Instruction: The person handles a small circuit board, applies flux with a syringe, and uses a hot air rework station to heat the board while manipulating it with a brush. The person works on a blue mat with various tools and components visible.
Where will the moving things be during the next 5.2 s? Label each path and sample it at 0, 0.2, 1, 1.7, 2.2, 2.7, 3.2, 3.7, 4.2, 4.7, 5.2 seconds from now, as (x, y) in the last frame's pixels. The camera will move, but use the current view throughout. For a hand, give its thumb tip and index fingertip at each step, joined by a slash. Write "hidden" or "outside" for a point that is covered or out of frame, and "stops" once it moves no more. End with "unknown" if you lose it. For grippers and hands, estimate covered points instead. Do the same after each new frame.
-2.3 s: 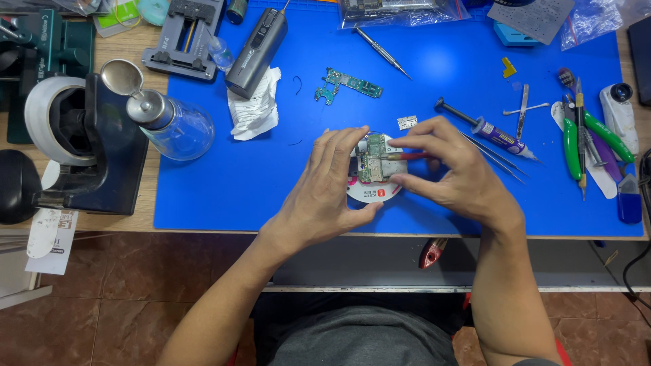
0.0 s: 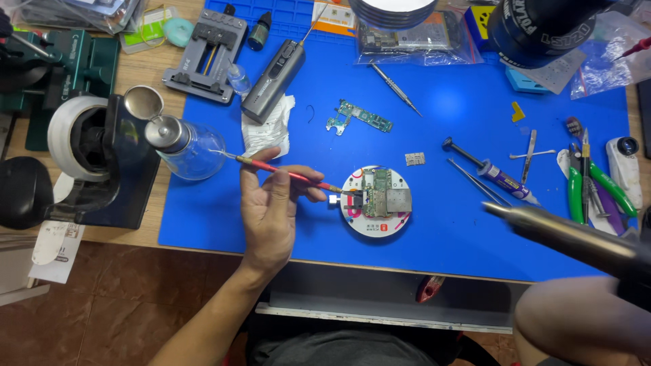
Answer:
red-handled double-ended craft tool: (288, 174) (287, 176) (299, 182) (290, 174) (288, 176) (289, 175) (292, 179) (296, 176) stops
black and teal hot air gun: hidden (573, 241) (612, 248) (610, 230) (583, 214) (543, 196) (519, 193) (534, 206) (537, 192) (524, 185) (528, 210)
left hand: (277, 171)/(278, 151) (285, 175)/(295, 164) (295, 178)/(302, 172) (283, 171)/(294, 163) (280, 172)/(290, 166) (283, 172)/(293, 167) (285, 174)/(294, 167) (290, 172)/(301, 166) (289, 171)/(300, 165) (294, 172)/(298, 161) (295, 171)/(305, 165)

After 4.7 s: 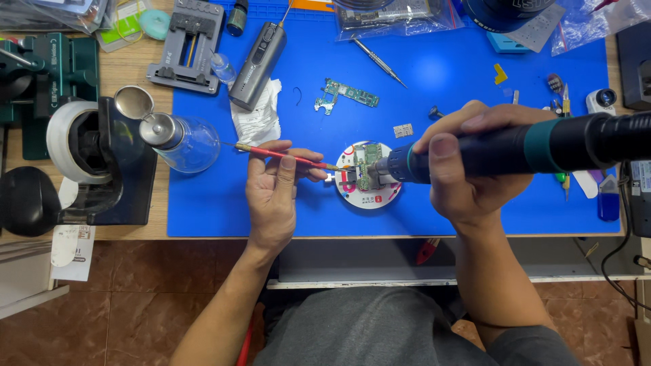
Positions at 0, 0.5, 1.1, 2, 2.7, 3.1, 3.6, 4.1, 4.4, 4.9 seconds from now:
black and teal hot air gun: (496, 153) (501, 174) (518, 171) (510, 161) (506, 154) (505, 170) (513, 161) (498, 156) (511, 168) (511, 156)
right hand: (440, 132)/(477, 126) (445, 154)/(480, 148) (462, 148)/(498, 144) (452, 137)/(495, 129) (448, 134)/(487, 126) (450, 152)/(487, 145) (457, 140)/(496, 134) (441, 138)/(482, 126) (456, 148)/(492, 142) (455, 136)/(493, 129)

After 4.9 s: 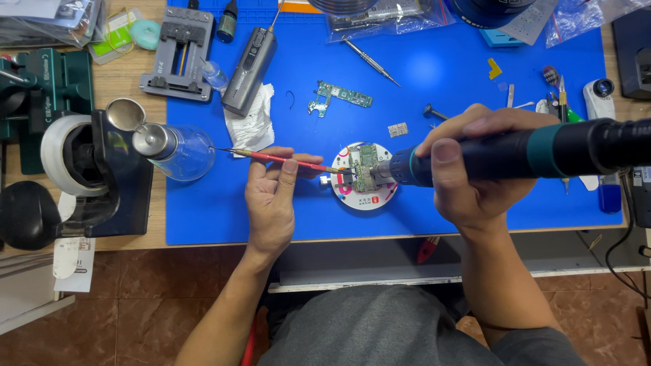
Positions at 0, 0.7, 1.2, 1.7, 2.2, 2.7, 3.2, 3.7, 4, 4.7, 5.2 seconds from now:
black and teal hot air gun: (498, 157) (507, 154) (509, 171) (516, 167) (494, 159) (507, 183) (507, 163) (500, 174) (500, 155) (503, 147) (524, 167)
right hand: (442, 138)/(480, 130) (449, 135)/(488, 126) (451, 151)/(487, 144) (460, 146)/(496, 141) (440, 139)/(476, 132) (448, 164)/(486, 153) (450, 142)/(491, 133) (442, 156)/(478, 148) (445, 134)/(483, 128) (447, 134)/(480, 125) (466, 153)/(499, 145)

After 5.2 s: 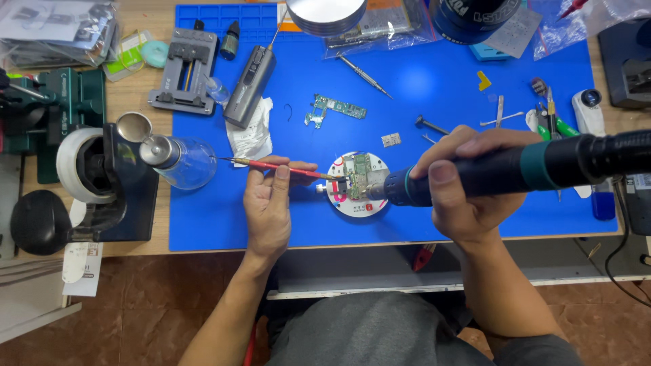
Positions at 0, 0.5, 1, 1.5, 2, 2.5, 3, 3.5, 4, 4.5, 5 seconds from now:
black and teal hot air gun: (492, 173) (493, 181) (484, 157) (467, 163) (477, 174) (469, 157) (476, 175) (489, 172) (484, 166) (477, 167) (488, 176)
left hand: (282, 167)/(288, 161) (281, 168)/(288, 161) (283, 171)/(289, 165) (283, 171)/(291, 166) (284, 172)/(290, 166) (285, 172)/(291, 165) (291, 172)/(288, 162) (292, 171)/(285, 162) (289, 171)/(283, 162) (290, 171)/(278, 160) (303, 177)/(292, 172)
right hand: (440, 160)/(470, 153) (440, 165)/(471, 156) (434, 141)/(469, 134) (420, 150)/(453, 139) (429, 160)/(461, 150) (422, 141)/(455, 133) (426, 160)/(460, 153) (438, 156)/(473, 149) (434, 145)/(470, 140) (428, 149)/(464, 145) (438, 154)/(471, 150)

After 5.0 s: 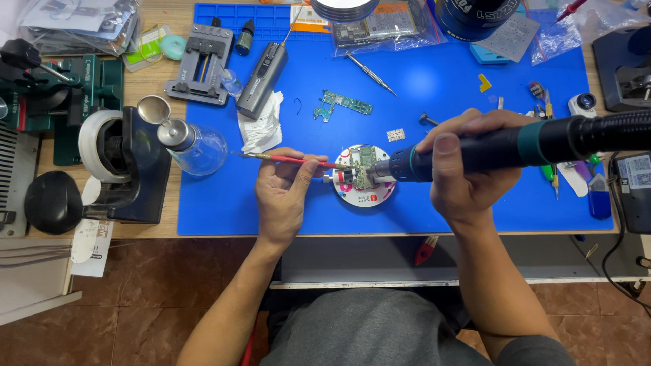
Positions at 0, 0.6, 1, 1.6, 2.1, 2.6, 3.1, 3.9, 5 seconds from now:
red-handled double-ended craft tool: (294, 160) (295, 162) (293, 159) (293, 163) (281, 169) (275, 171) (276, 161) (282, 154) (293, 157)
black and teal hot air gun: (490, 151) (480, 154) (477, 150) (491, 150) (485, 140) (483, 147) (487, 158) (486, 150) (495, 158)
left hand: (313, 162)/(302, 157) (318, 164)/(308, 158) (302, 158)/(279, 134) (289, 169)/(303, 161) (292, 170)/(297, 159) (277, 166)/(301, 164) (296, 158)/(293, 149) (298, 159)/(280, 125) (313, 164)/(307, 148)
right hand: (444, 131)/(475, 128) (436, 136)/(465, 132) (433, 133)/(464, 128) (445, 133)/(478, 130) (440, 124)/(470, 119) (436, 133)/(467, 127) (440, 145)/(471, 138) (438, 137)/(470, 131) (446, 141)/(476, 136)

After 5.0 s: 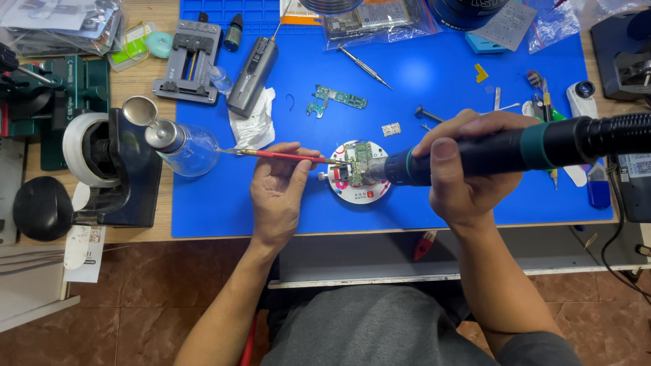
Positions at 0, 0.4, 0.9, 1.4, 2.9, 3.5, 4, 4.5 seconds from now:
black and teal hot air gun: (492, 154) (499, 148) (498, 149) (494, 145) (484, 156) (485, 153) (468, 141) (468, 156)
right hand: (441, 137)/(472, 131) (450, 126)/(485, 123) (448, 128)/(483, 125) (444, 125)/(480, 122) (436, 140)/(466, 136) (436, 138)/(466, 132) (422, 124)/(455, 118) (418, 143)/(448, 137)

